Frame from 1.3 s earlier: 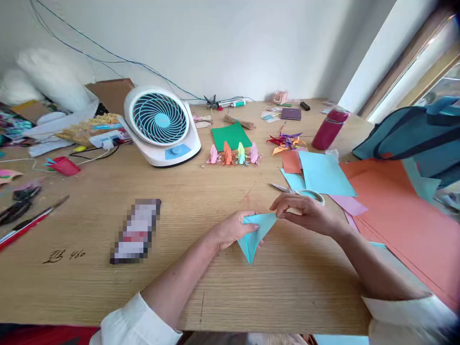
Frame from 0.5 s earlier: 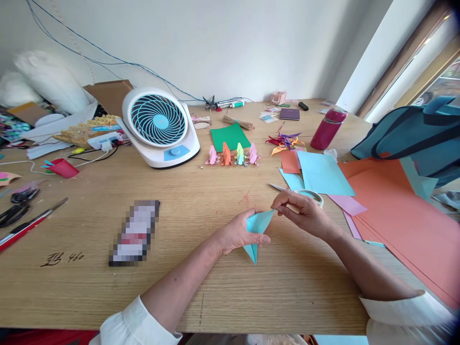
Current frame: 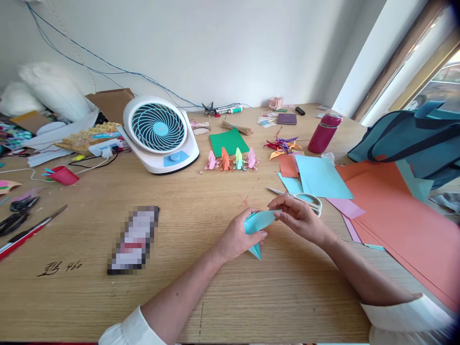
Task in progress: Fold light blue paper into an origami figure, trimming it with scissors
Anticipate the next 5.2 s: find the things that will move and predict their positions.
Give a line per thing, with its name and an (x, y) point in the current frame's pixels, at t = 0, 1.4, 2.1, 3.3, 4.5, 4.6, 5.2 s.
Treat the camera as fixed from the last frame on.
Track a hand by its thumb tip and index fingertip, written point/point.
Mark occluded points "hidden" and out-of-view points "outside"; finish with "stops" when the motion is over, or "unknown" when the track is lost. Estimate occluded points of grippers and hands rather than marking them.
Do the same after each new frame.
light blue folded origami paper: (256, 229) (253, 253) (249, 263) (251, 259) (252, 263) stops
left hand: (268, 234)/(264, 217) (265, 223)/(264, 231) (267, 229)/(264, 241) (265, 229)/(263, 235) (265, 227)/(262, 236) stops
right hand: (275, 213)/(271, 209) (268, 220)/(264, 223) (271, 227)/(265, 232) (265, 225)/(264, 222) (265, 222)/(263, 221) (264, 222)/(263, 223) (266, 220)/(267, 227)

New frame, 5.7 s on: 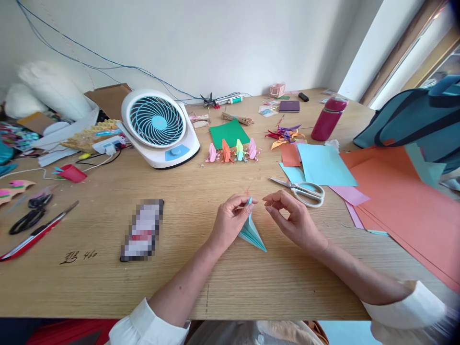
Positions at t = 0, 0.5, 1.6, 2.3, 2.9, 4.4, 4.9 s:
light blue folded origami paper: (251, 231) (252, 238) (260, 230) (267, 226) (265, 221) (258, 222) (259, 223)
left hand: (254, 205)/(258, 204) (256, 212)/(258, 213) (266, 210)/(264, 205) (262, 215)/(261, 209) (261, 215)/(267, 213) (269, 217)/(258, 212) (266, 217)/(263, 215)
right hand: (269, 208)/(265, 204) (256, 242)/(252, 232) (259, 221)/(256, 231) (264, 220)/(248, 211) (267, 215)/(252, 220) (269, 220)/(268, 220) (269, 218)/(268, 218)

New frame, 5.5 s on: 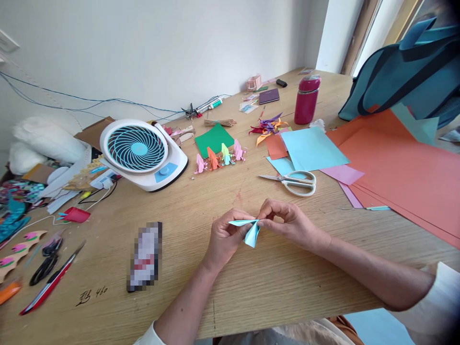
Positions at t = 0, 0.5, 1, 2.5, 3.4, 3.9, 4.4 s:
light blue folded origami paper: (251, 230) (249, 230) (249, 226) (251, 223) (254, 222) (253, 220) (250, 220)
left hand: (252, 226)/(255, 223) (248, 223)/(251, 224) (238, 227)/(250, 216) (252, 225)/(255, 225) (249, 223)/(251, 226) stops

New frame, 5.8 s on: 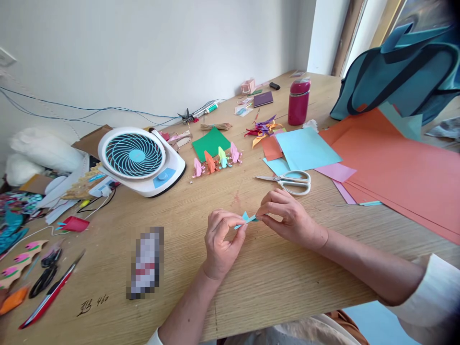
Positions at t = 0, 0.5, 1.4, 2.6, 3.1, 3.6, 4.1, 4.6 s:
light blue folded origami paper: (246, 219) (246, 219) (255, 209) (254, 215) (252, 218) stops
left hand: (243, 224)/(246, 225) (244, 225)/(246, 228) (231, 215)/(233, 211) (253, 223)/(247, 207) (247, 218)/(245, 203) (255, 225)/(248, 209) (264, 233)/(249, 206) (263, 235)/(249, 206)
right hand: (259, 215)/(258, 219) (258, 218)/(256, 219) (267, 213)/(260, 217) (257, 210)/(254, 206) stops

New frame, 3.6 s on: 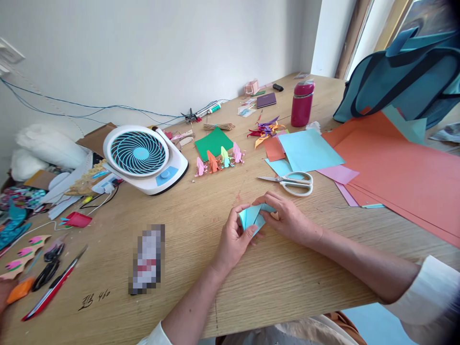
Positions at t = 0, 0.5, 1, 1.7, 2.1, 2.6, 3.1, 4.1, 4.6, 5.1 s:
light blue folded origami paper: (254, 218) (254, 219) (255, 219) (253, 220) (258, 213) (254, 215) (258, 222) (253, 232) (257, 234) (256, 245)
left hand: (257, 225)/(250, 208) (266, 233)/(251, 206) (265, 235)/(251, 206) (255, 227)/(253, 212) (257, 230)/(258, 212) (248, 221)/(246, 215) (254, 227)/(258, 216) (252, 218)/(263, 220) (250, 220)/(263, 221) (251, 230)/(263, 233)
right hand: (265, 212)/(255, 208) (263, 209)/(257, 208) (263, 206)/(258, 207) (258, 211)/(269, 218) (258, 210)/(270, 216) (254, 214)/(256, 212) unknown

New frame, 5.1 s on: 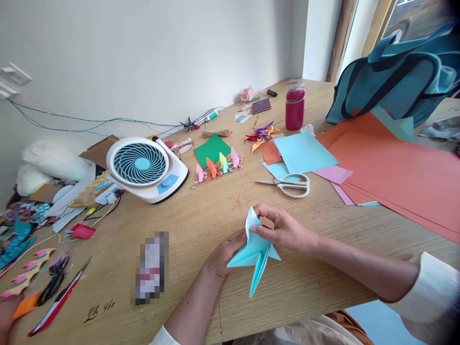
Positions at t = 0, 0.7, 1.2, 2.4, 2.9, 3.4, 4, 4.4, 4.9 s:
light blue folded origami paper: (256, 248) (259, 247) (261, 249) (259, 257) (255, 258) (254, 258) (254, 260) (256, 258) (256, 256)
left hand: (250, 233)/(263, 236) (257, 232)/(274, 240) (257, 234)/(276, 241) (251, 226)/(268, 230) (251, 238)/(267, 241) (236, 221)/(268, 243) (252, 231)/(265, 246) (263, 242)/(265, 242) (262, 237)/(266, 246)
right hand: (251, 230)/(252, 229) (257, 213)/(260, 216) (261, 207)/(261, 212) (259, 220)/(258, 225) (257, 219)/(262, 225) (257, 220)/(262, 225) (258, 223)/(261, 229) (257, 224)/(260, 228) (256, 226)/(257, 229)

